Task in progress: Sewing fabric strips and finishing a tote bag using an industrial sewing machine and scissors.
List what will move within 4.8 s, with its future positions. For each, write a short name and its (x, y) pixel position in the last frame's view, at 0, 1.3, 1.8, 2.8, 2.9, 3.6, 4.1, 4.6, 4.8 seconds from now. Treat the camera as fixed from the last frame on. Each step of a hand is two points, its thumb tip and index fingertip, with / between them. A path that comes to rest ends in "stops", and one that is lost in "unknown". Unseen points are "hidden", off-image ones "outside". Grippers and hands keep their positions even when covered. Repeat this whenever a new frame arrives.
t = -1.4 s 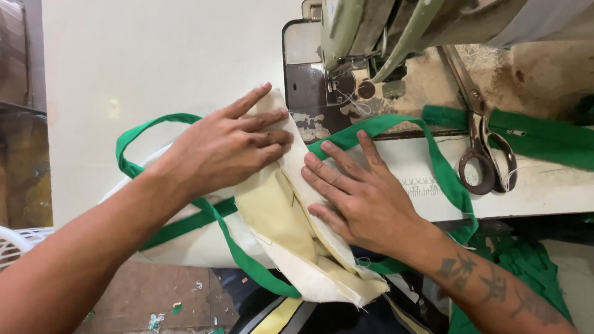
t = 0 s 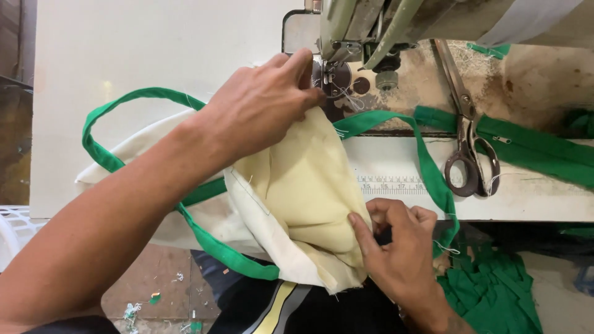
cream tote bag with green handles: (239, 190) (236, 183) (235, 178) (233, 183) (234, 183) (217, 191) (237, 129) (234, 143) (237, 145)
left hand: (298, 107)/(313, 99) (309, 129)/(316, 103) (305, 103)/(323, 102) (275, 127)/(284, 116) (267, 133)/(272, 116) (298, 184)/(272, 114) (339, 119)/(345, 43) (335, 125)/(323, 29) (299, 91)/(312, 33)
right hand: (350, 223)/(367, 209) (325, 200)/(345, 176) (326, 203)/(338, 204) (319, 226)/(311, 205) (317, 230)/(311, 206) (295, 201)/(285, 156) (330, 144)/(339, 92) (333, 152)/(336, 93) (334, 151)/(338, 95)

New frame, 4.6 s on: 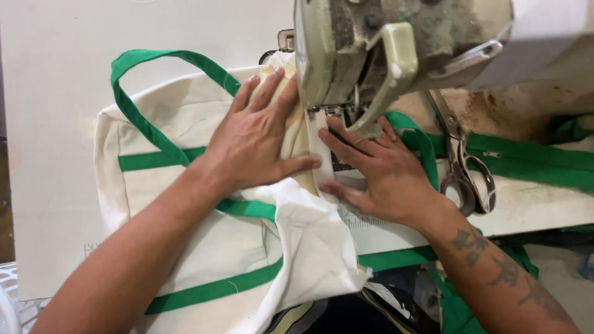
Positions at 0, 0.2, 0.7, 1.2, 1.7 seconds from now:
cream tote bag with green handles: (223, 195) (227, 197) (227, 199) (228, 196) (227, 209)
left hand: (324, 163)/(300, 71) (283, 134)/(290, 76) (293, 166)/(264, 93) (321, 165)/(294, 83) (319, 165)/(293, 92)

